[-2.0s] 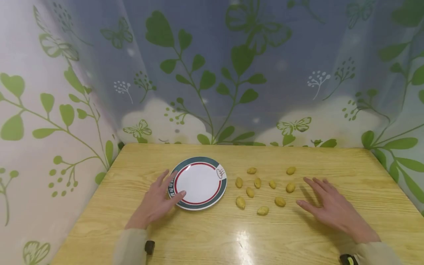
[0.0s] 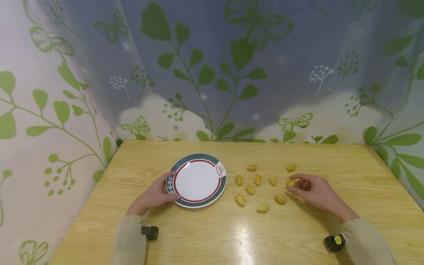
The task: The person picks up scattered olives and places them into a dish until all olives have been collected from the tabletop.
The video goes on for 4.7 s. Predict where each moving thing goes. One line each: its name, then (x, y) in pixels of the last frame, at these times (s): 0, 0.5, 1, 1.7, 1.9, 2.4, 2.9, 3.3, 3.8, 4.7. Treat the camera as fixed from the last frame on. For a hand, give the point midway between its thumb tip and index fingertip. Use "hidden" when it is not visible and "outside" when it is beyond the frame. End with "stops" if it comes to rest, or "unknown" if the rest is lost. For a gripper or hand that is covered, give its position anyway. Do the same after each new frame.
yellow-green olive: (290, 183) (289, 183) (289, 183) (287, 179) (285, 178) (277, 177) (269, 175) (261, 174) (248, 174) (230, 176)
right hand: (285, 181) (282, 181) (283, 181) (282, 177) (280, 176) (273, 176) (265, 174) (258, 173) (246, 173) (228, 175)

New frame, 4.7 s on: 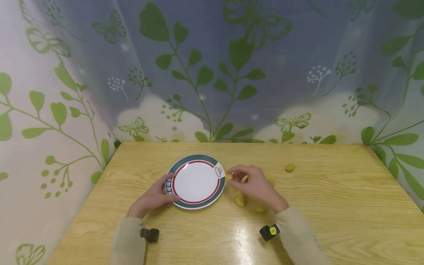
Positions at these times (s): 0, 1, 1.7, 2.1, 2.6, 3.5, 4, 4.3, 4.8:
yellow-green olive: (229, 177) (213, 177) (204, 177) (199, 178) (195, 179) stops
right hand: (226, 176) (211, 176) (203, 176) (199, 177) (194, 178) (195, 177) (199, 176) (202, 174) (209, 171)

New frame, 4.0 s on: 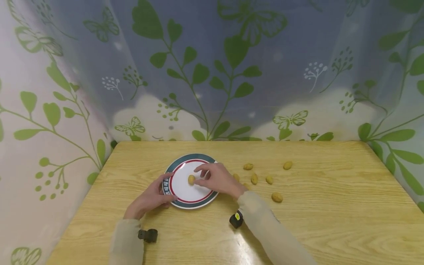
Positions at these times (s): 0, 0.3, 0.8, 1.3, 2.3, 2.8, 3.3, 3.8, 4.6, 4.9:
right hand: (196, 175) (200, 174) (206, 170) (213, 171) (229, 173) (240, 172) (249, 172) (259, 174) (274, 183) (275, 188)

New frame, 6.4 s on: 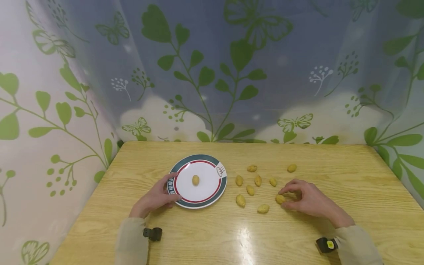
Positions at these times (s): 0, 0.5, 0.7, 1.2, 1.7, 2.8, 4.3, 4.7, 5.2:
yellow-green olive: (280, 199) (281, 199) (280, 198) (276, 195) (269, 190) (247, 184) (209, 187) (203, 186) (201, 188)
right hand: (276, 196) (277, 196) (278, 195) (273, 193) (267, 188) (246, 183) (210, 186) (204, 186) (202, 188)

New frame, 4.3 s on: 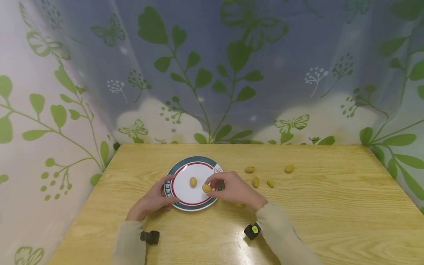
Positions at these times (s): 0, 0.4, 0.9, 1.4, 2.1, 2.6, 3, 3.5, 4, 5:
yellow-green olive: (207, 188) (201, 188) (198, 190) (196, 194) stops
right hand: (207, 188) (202, 188) (199, 189) (196, 193) (196, 195) (200, 189) (206, 186) (217, 184) (228, 184) (256, 190)

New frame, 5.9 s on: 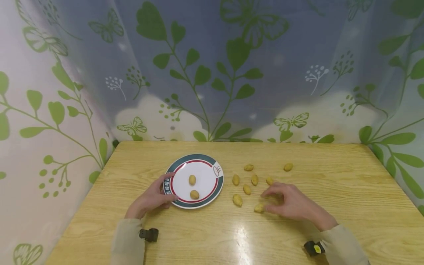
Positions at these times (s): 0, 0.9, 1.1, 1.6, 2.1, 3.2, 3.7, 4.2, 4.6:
yellow-green olive: (259, 208) (260, 208) (259, 208) (259, 205) (257, 198) (239, 184) (226, 182) (215, 181) (206, 181)
right hand: (259, 199) (258, 205) (258, 205) (258, 202) (256, 195) (238, 183) (227, 181) (216, 181) (208, 182)

